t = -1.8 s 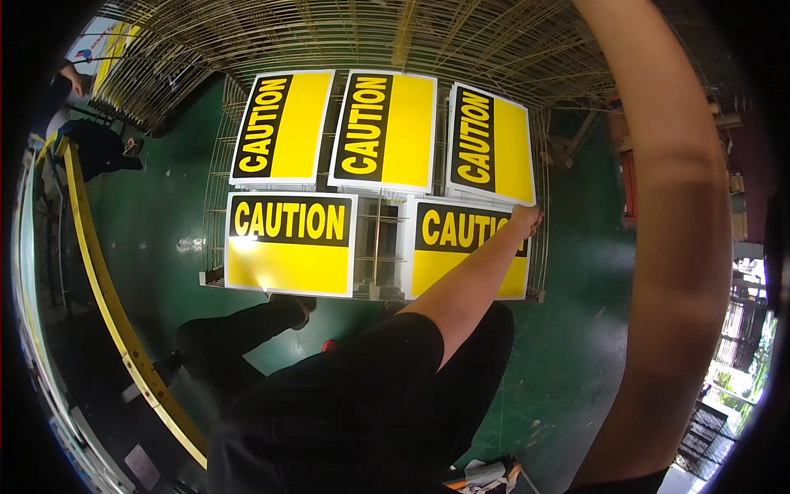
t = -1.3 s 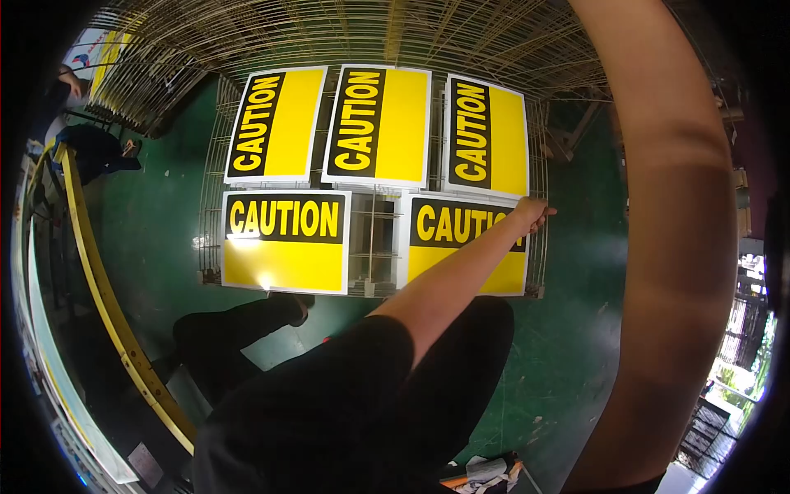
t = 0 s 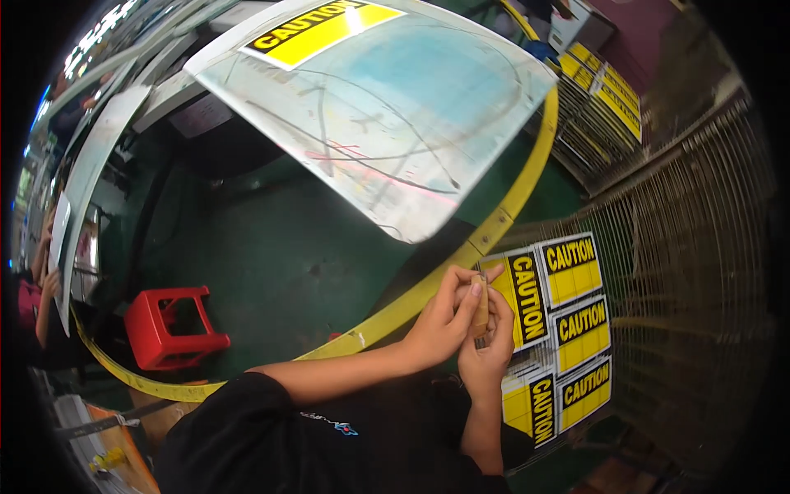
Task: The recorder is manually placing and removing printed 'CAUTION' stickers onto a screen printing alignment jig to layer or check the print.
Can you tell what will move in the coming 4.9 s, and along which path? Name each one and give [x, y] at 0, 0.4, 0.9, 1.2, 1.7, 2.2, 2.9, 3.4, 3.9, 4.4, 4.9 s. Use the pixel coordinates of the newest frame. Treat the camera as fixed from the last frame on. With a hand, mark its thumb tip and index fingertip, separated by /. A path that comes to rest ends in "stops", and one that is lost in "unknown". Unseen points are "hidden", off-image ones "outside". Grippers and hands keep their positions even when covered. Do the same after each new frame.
yellow CAUTION sign: [321, 31] [321, 31] [321, 31] [321, 31] [321, 31] [310, 29] outside [535, 147] [546, 328] [511, 309] [511, 301]
small wooden scraper: [479, 303] [478, 179] [307, 65] [308, 67] [312, 67] [300, 50] [549, 156] [583, 360] hidden hidden hidden
left hand: [476, 288]/[478, 286] [462, 304]/[477, 302] [470, 313]/[483, 307] [471, 311]/[485, 303] [467, 309]/[481, 299] [256, 60]/[278, 64] [269, 15]/[275, 7] [384, 115]/[394, 77] [526, 267]/[526, 265] [480, 254]/[477, 253] [483, 249]/[482, 247]
right hand: [474, 313]/[489, 290] [479, 190]/[470, 168] [313, 70]/[297, 68] [314, 70]/[297, 66] [315, 71]/[299, 66] [304, 52]/[290, 47] [551, 170]/[552, 143] [576, 360]/[576, 349] [556, 394]/[549, 383] [522, 356]/[516, 353] [517, 357]/[510, 353]

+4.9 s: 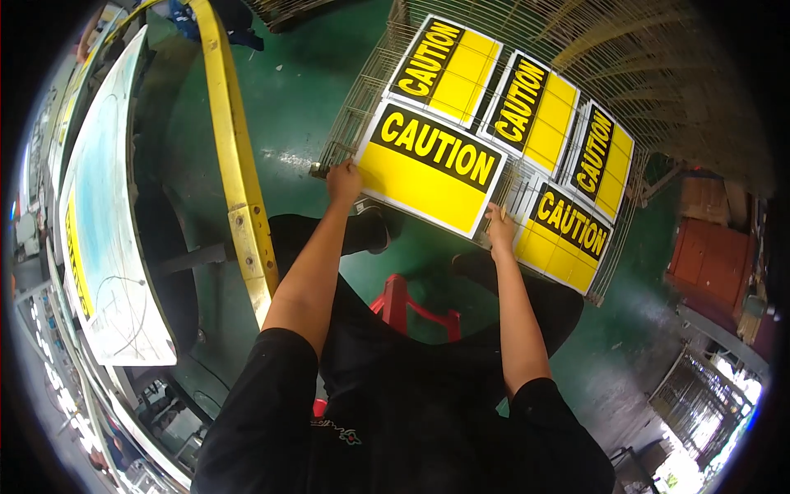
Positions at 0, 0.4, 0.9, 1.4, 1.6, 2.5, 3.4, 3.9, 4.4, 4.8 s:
yellow CAUTION sign: [430, 167] [428, 188] stops
yellow CAUTION sign: hidden [90, 250] [90, 250] [90, 250] [90, 250] [86, 260] [219, 172] [485, 185] [432, 85] [443, 74]
small wooden scraper: hidden hidden [102, 334] [101, 310] [102, 310] [95, 324] [444, 336] [578, 244] [496, 102] [504, 85]
left hand: [349, 163]/[349, 159] [388, 211]/[397, 199] [375, 305]/[385, 287] [402, 290]/[410, 276] [392, 316]/[412, 308] [96, 309]/[90, 298] [187, 447]/[167, 402] [443, 304]/[449, 272] [355, 285]/[352, 270] [362, 283]/[362, 270]
right hand: [493, 206]/[486, 206] [456, 133]/[448, 115] [106, 336]/[100, 337] [104, 317]/[103, 313] [103, 315]/[102, 309] [96, 330]/[95, 319] [422, 339]/[384, 312] [564, 230]/[556, 222] [482, 100]/[480, 97] [488, 84]/[488, 86]

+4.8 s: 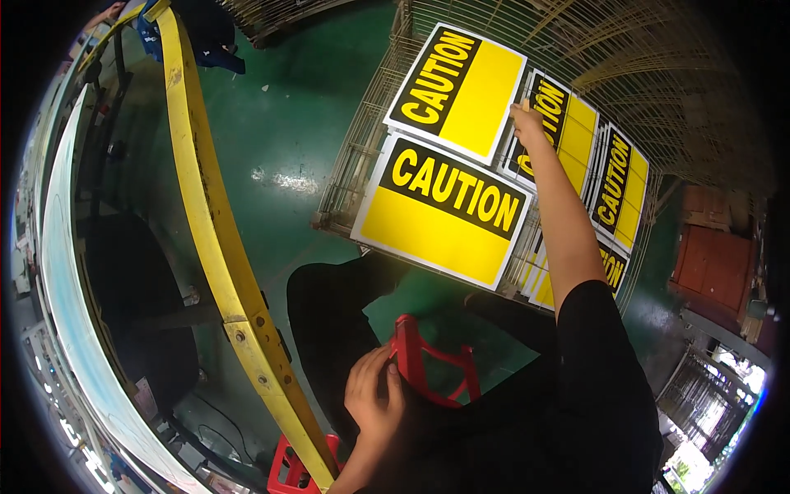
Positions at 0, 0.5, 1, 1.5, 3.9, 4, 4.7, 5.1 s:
yellow CAUTION sign: hidden hidden hidden hidden outside outside [617, 290] [589, 281]
small wooden scraper: [525, 105] [535, 125] [416, 230] [138, 487] hidden hidden hidden hidden
left hand: [391, 366]/[389, 353] [392, 366]/[390, 352] [388, 406]/[389, 384] [390, 417]/[394, 393] outside outside [569, 277]/[570, 259] [553, 242]/[552, 247]
right hand: [508, 104]/[507, 106] [524, 117]/[523, 127] [461, 323]/[444, 320] [142, 483]/[131, 483] outside outside [452, 338]/[456, 335] [454, 318]/[444, 308]

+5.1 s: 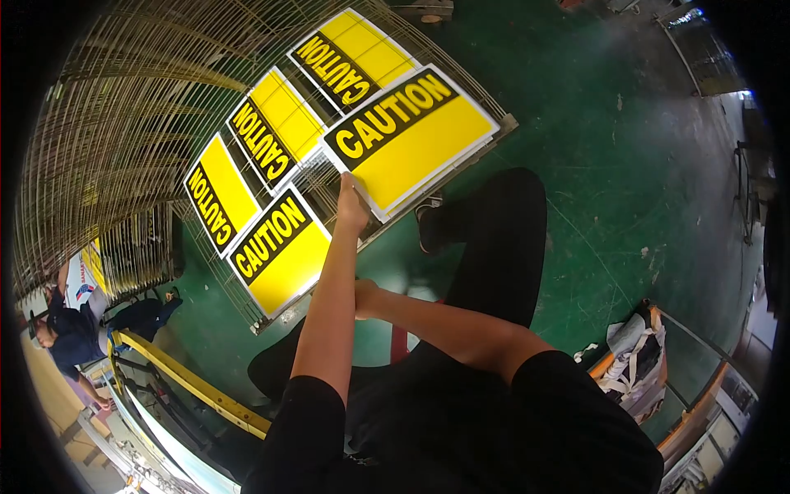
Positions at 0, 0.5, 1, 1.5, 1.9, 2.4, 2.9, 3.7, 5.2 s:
yellow CAUTION sign: hidden hidden hidden hidden hidden [215, 480] [215, 480] [215, 480] [196, 488]
left hand: [344, 172]/[362, 167] [358, 175]/[373, 173] [343, 185]/[352, 191] [370, 296]/[379, 300] [471, 321]/[468, 335] [377, 351]/[378, 338] [325, 405]/[323, 392] [320, 396]/[321, 383] [326, 409]/[321, 389]
right hand: [342, 302]/[337, 301] [360, 295]/[359, 296] [357, 308]/[346, 304] [371, 289]/[371, 285] [379, 296]/[383, 291] [310, 350]/[303, 341] outside outside outside

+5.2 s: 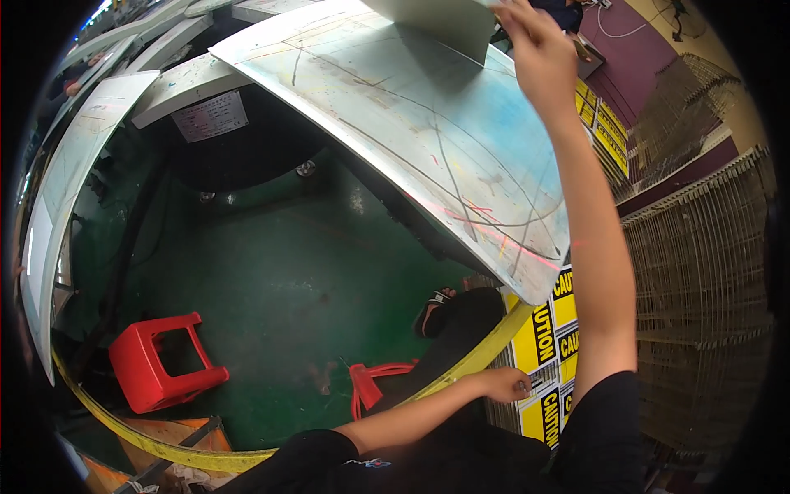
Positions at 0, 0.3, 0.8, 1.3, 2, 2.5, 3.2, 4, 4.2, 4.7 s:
yellow CAUTION sign: [438, 22] [466, 163] [520, 286] [593, 331] [588, 357] [591, 359] [582, 356] stops
left hand: [526, 394]/[528, 388] [529, 396]/[535, 372] [512, 400]/[517, 356] [586, 370]/[583, 363] [576, 371]/[576, 371] [581, 370]/[579, 372] [565, 364]/[558, 364] [516, 358]/[506, 353] [526, 363]/[523, 353] [485, 381]/[486, 368]
right hand: [511, 19]/[503, 8] [576, 288]/[577, 271] [544, 424]/[558, 425] [574, 405]/[578, 401] [564, 401]/[568, 398] [563, 401]/[566, 397] [564, 400]/[566, 396] [562, 390]/[563, 386] [554, 386]/[555, 382] [550, 438]/[550, 437]

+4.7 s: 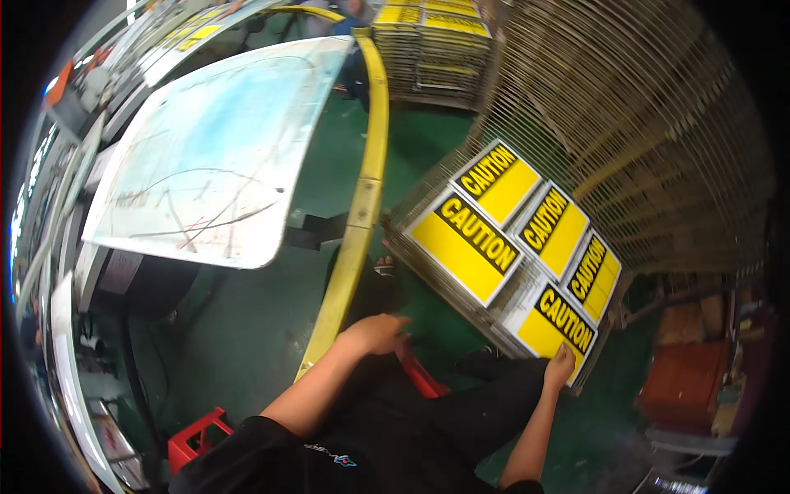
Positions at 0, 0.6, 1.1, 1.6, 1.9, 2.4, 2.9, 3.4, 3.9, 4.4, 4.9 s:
small wooden scraper: hidden hidden hidden hidden hidden hidden hidden hidden [366, 140] [158, 170] [164, 173]
right hand: [564, 345]/[566, 342] [545, 334]/[545, 333] [545, 337]/[546, 337] [545, 337]/[546, 338] [545, 337]/[546, 337] [545, 337]/[546, 337] [546, 337]/[546, 337] [542, 332]/[544, 331] [369, 143]/[370, 121] [151, 180]/[152, 173] [158, 181]/[161, 176]

